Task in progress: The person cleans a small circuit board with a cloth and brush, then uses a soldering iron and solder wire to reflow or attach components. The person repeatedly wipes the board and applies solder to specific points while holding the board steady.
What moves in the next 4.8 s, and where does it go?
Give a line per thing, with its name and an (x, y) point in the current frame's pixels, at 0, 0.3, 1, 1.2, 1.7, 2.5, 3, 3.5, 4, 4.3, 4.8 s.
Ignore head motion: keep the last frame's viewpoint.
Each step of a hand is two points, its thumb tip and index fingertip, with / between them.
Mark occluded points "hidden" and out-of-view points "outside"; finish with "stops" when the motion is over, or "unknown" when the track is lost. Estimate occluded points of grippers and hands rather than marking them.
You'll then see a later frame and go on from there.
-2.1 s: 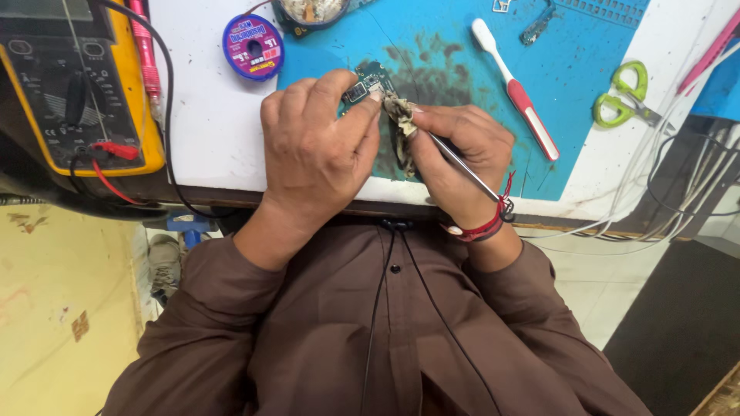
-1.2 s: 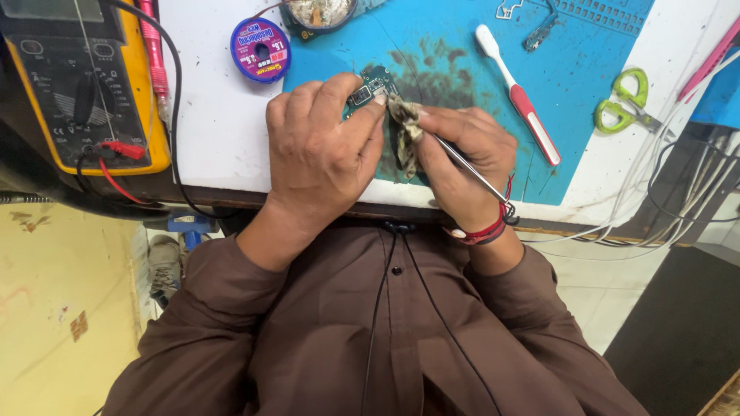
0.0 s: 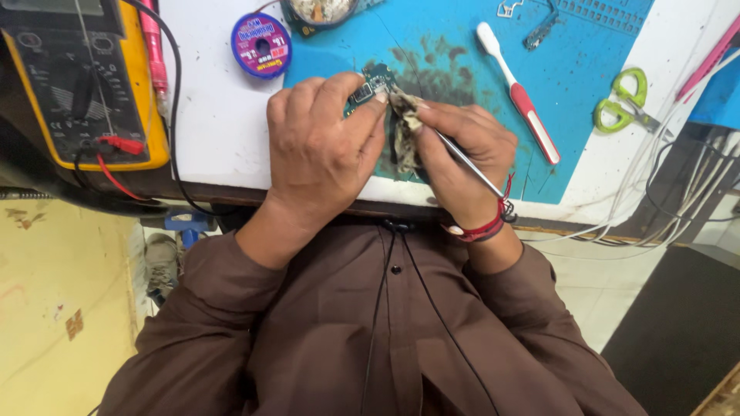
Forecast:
small green circuit board: (375, 84) (374, 85) (374, 85) (375, 85) (372, 85) (375, 101) stops
stained beige cloth: (405, 129) (401, 131) (403, 133) (402, 134) (404, 133) (377, 179) (250, 135) (250, 100) (224, 109) stops
metal tweezers: (461, 156) (458, 160) (460, 161) (460, 161) (460, 159) (493, 192) (491, 201) (488, 210) (486, 218) (477, 238) (470, 215)
left hand: (377, 115)/(377, 99) (380, 118)/(378, 98) (381, 117)/(379, 96) (380, 117)/(379, 99) (379, 117)/(379, 96) (354, 187)/(382, 157) (252, 166)/(244, 168) (292, 167)/(247, 156) (422, 234)/(412, 217) (431, 239)/(420, 225) (416, 227)/(404, 218)
right hand: (420, 126)/(419, 110) (419, 129)/(419, 115) (424, 132)/(420, 119) (423, 133)/(419, 117) (427, 128)/(423, 114) (570, 176)/(469, 179) (457, 2)/(457, 18) unknown

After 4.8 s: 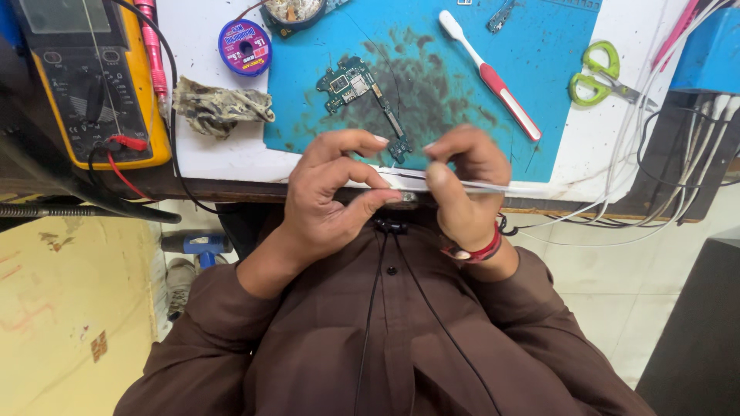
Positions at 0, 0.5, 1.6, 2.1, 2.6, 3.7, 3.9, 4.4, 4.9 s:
metal tweezers: (445, 180) (507, 138) (422, 119) (423, 117) (423, 118) (421, 119) (420, 118) (421, 117) (426, 122)
left hand: (395, 196)/(382, 187) (357, 167)/(340, 167) (369, 116)/(359, 93) stops
right hand: (446, 172)/(436, 161) (477, 141)/(475, 130) (392, 103)/(399, 87) (393, 101)/(400, 87) (392, 102)/(399, 88) (393, 104)/(399, 91) (391, 104)/(396, 90) (393, 102)/(400, 90) (399, 102)/(405, 96)

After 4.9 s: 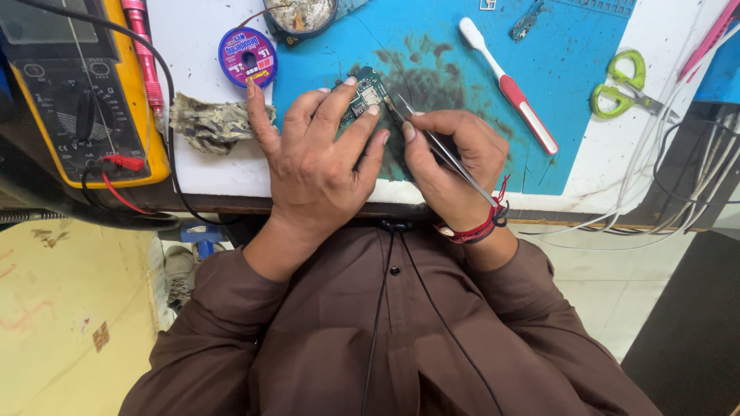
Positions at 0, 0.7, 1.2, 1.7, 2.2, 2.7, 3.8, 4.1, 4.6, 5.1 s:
small green circuit board: (368, 94) (368, 93) (378, 98) (376, 106) (376, 106) (376, 106) (382, 103) (377, 99) stops
grey cloth: hidden hidden hidden hidden (385, 184) (367, 201) (447, 125) (411, 116) (405, 123) (402, 105)
metal tweezers: (442, 149) (452, 140) hidden hidden hidden hidden (445, 165) (418, 166) (409, 161) (401, 150)
left hand: (380, 137)/(370, 113) (381, 140)/(367, 108) (413, 170)/(371, 97) (407, 189)/(374, 133) (343, 166)/(359, 149) (333, 163)/(347, 153) (411, 177)/(382, 109) (408, 177)/(379, 95) stops
right hand: (413, 126)/(420, 121) (427, 124)/(438, 110) (621, 35)/(607, 28) unknown

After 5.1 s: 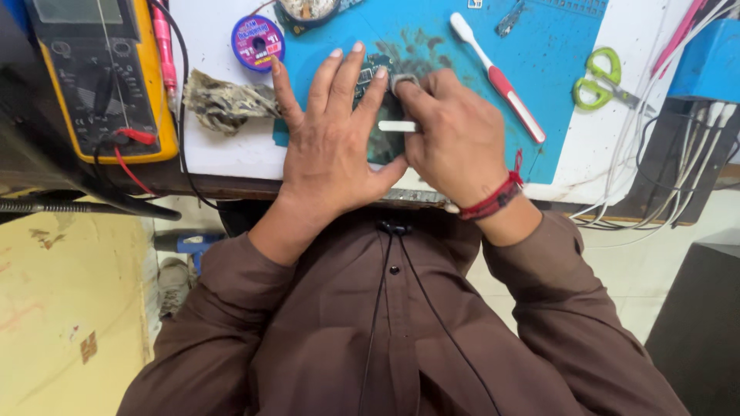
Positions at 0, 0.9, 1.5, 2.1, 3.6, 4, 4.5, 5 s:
small green circuit board: (375, 76) (376, 70) (378, 73) (382, 65) (383, 68) (384, 68) (380, 68) (388, 68)
grey cloth: (402, 82) (403, 80) (402, 88) (405, 96) (405, 89) (406, 91) (407, 81) (522, 49)
metal tweezers: (401, 126) (396, 126) (397, 130) (399, 133) (396, 128) (397, 130) (398, 120) (534, 70)
right hand: (418, 125)/(399, 90) (412, 131)/(399, 96) (415, 129)/(399, 89) (414, 136)/(404, 99) (419, 131)/(402, 96) (416, 128)/(402, 93) (421, 116)/(401, 82) (527, 56)/(538, 35)

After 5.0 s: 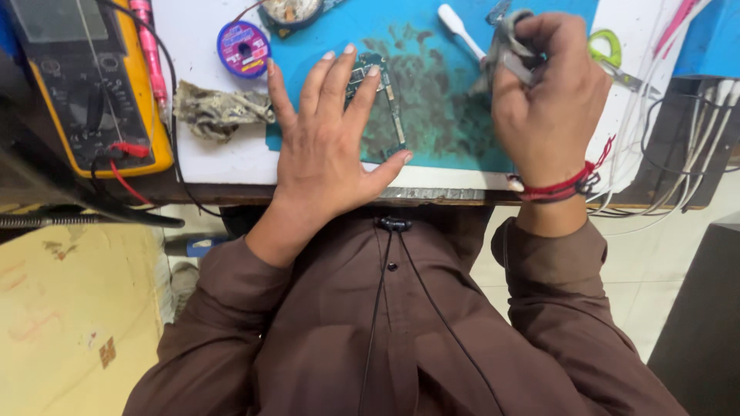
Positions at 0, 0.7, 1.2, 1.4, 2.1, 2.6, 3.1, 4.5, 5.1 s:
metal tweezers: (518, 69) (402, 87) (395, 86) (395, 92) (393, 89) (393, 83) (394, 82) (447, 138) (478, 111)
left hand: (403, 154)/(370, 72) (397, 152)/(371, 68) (400, 152)/(372, 66) (400, 151)/(372, 66) (398, 151)/(370, 68) (397, 151)/(370, 68) (397, 152)/(370, 68) (391, 154)/(384, 146) (394, 157)/(386, 120)
right hand: (510, 55)/(519, 34) (418, 94)/(411, 83) (414, 90)/(404, 84) (412, 92)/(403, 85) (409, 90)/(400, 83) (411, 89)/(400, 79) (411, 87)/(407, 81) (499, 125)/(432, 129) (443, 102)/(451, 79)

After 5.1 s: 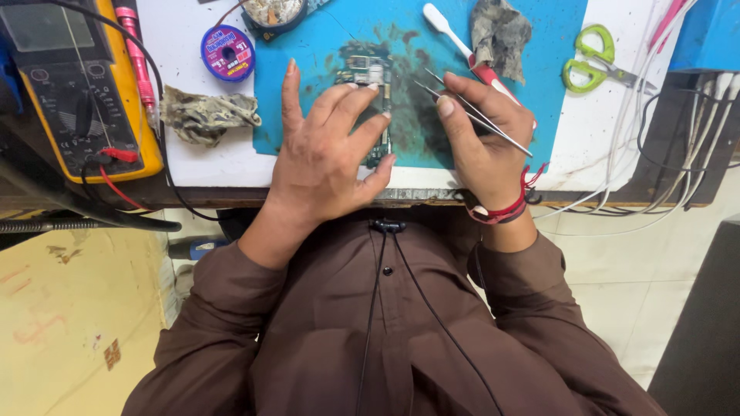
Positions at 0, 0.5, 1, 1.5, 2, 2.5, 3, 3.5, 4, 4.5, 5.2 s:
small green circuit board: (370, 74) (384, 63) (383, 63) (383, 64) (383, 64) (383, 64) (384, 62) (385, 61) (384, 60) (385, 60) (395, 59)
metal tweezers: (474, 113) (455, 116) (452, 123) (453, 123) (456, 120) (456, 118) (455, 125) (454, 121) (451, 128) (455, 128) (461, 137)
left hand: (390, 159)/(382, 122) (371, 144)/(373, 117) (367, 139)/(379, 113) (366, 140)/(378, 114) (367, 139)/(379, 114) (367, 139)/(379, 114) (369, 134)/(369, 112) (371, 135)/(365, 127) (371, 134)/(366, 126) (371, 134)/(364, 127) (396, 144)/(387, 132)
right hand: (439, 104)/(446, 81) (426, 111)/(430, 91) (424, 109)/(427, 96) (425, 108)/(426, 95) (425, 107)/(427, 95) (428, 108)/(428, 97) (424, 110)/(426, 102) (422, 112)/(424, 104) (420, 113)/(422, 104) (421, 115)/(423, 107) (428, 140)/(436, 131)

